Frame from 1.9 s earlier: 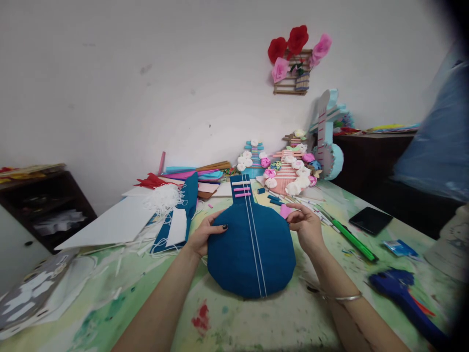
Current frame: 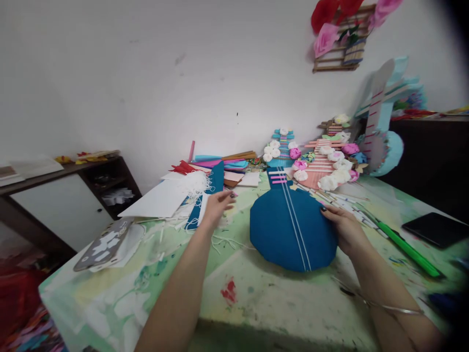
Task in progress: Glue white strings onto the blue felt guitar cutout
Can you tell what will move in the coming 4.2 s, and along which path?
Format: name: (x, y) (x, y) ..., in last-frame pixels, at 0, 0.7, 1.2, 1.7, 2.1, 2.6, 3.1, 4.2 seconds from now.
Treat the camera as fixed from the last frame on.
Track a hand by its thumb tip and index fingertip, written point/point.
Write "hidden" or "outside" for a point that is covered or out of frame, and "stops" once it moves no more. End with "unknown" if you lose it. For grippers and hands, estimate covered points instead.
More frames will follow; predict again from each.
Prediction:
blue felt guitar cutout: (292, 226) (320, 200) (310, 202) (301, 205) (299, 204) (297, 207) (295, 205) (288, 220)
white string: (224, 241) (224, 239) (226, 241) (217, 196) (215, 167) (269, 113) (364, 124) (307, 214)
left hand: (233, 197)/(234, 194) (208, 213)/(206, 211) (209, 203)/(207, 201) (201, 145)/(204, 140) (203, 101)/(203, 102) (253, 22)/(250, 27) outside (290, 140)/(287, 140)
right hand: (319, 211)/(318, 206) (343, 209)/(341, 206) (335, 208)/(334, 205) (334, 206)/(334, 203) (335, 206)/(334, 204) (332, 207)/(330, 205) (332, 205)/(328, 203) (324, 206)/(320, 200)

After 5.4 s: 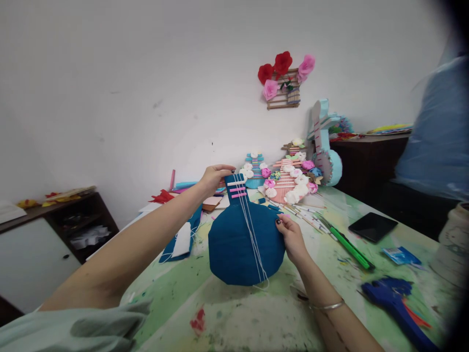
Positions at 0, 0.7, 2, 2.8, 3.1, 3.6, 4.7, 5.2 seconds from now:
blue felt guitar cutout: (245, 239) (246, 238) (247, 230) (245, 232) (239, 225) (231, 247) (238, 264) (240, 264)
white string: (248, 231) (249, 230) (250, 226) (248, 229) (243, 229) (257, 263) (276, 319) (279, 318)
blue hot glue gun: (392, 298) (392, 298) (392, 298) (392, 298) (392, 298) (392, 298) (397, 296) outside
left hand: (235, 173)/(236, 169) (233, 178)/(235, 173) (243, 184)/(241, 179) (241, 186)/(239, 181) (239, 188)/(237, 183) (253, 265)/(260, 256) (259, 324)/(279, 315) (267, 332)/(277, 337)
right hand: (274, 220)/(271, 217) (275, 220)/(273, 216) (276, 218)/(275, 215) (275, 219)/(273, 217) (270, 220)/(267, 217) (353, 268)/(352, 255) (398, 312)/(418, 309) outside

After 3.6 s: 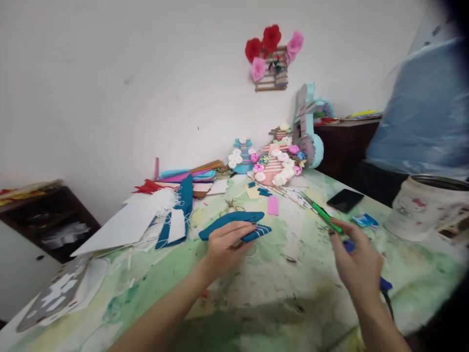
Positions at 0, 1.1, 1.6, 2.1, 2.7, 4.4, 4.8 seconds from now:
blue felt guitar cutout: (231, 225) (238, 239) (239, 239) stops
white string: (256, 236) (273, 277) (275, 276) (268, 280) (268, 279) (275, 280) (275, 284)
blue hot glue gun: (364, 262) (360, 249) (401, 323) outside outside hidden (343, 340)
left hand: (252, 238)/(258, 229) (259, 282)/(275, 273) (265, 287)/(274, 290) (259, 285)/(270, 290) (259, 283)/(266, 286) (261, 281)/(273, 271) (262, 288)/(274, 276)
right hand: (332, 232)/(331, 222) (361, 260)/(374, 257) (397, 340)/(364, 327) outside/(326, 342) outside/(327, 345) unknown

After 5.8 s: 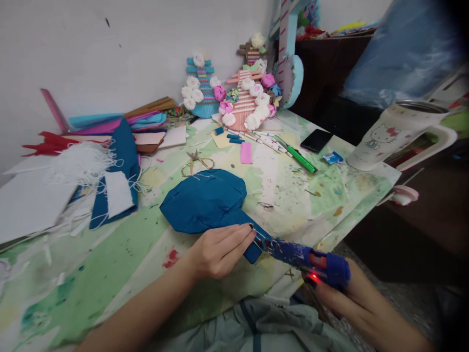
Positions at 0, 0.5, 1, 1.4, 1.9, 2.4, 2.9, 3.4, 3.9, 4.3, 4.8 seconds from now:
blue hot glue gun: (308, 261) (313, 265) (318, 267) (314, 267) (314, 267) (314, 268) (315, 270) (317, 270) (329, 273) (340, 268) (345, 200)
left hand: (244, 250)/(255, 236) (244, 249)/(255, 236) (241, 249)/(252, 237) (240, 249)/(252, 237) (241, 249)/(252, 240) (242, 251)/(251, 242) (242, 250)/(253, 240) (244, 248)/(252, 242) (246, 248)/(249, 245) (246, 248)/(247, 246) (239, 246)/(247, 237)
right hand: (313, 282)/(304, 268) (320, 287)/(310, 273) (322, 287)/(312, 276) (316, 288)/(308, 283) (315, 286)/(307, 278) unknown

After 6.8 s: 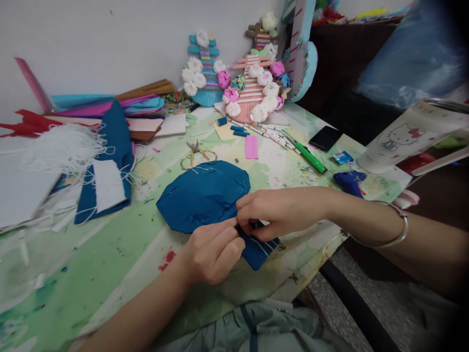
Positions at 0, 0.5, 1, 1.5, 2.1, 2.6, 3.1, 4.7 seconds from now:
blue felt guitar cutout: (207, 198) (208, 199) (207, 199) (207, 199) (207, 199) (206, 193) hidden (227, 220)
white string: (260, 247) (262, 249) (262, 249) (262, 249) (262, 249) (253, 238) hidden hidden
left hand: (243, 247)/(243, 251) (245, 249)/(239, 254) (247, 248)/(239, 254) (249, 251)/(238, 256) (249, 246)/(253, 245) (237, 233)/(246, 229) unknown
right hand: (255, 234)/(258, 241) (252, 235)/(254, 240) (251, 237)/(256, 243) (251, 237)/(257, 243) (251, 234)/(250, 232) (270, 183)/(267, 178) (265, 204)/(258, 188) unknown

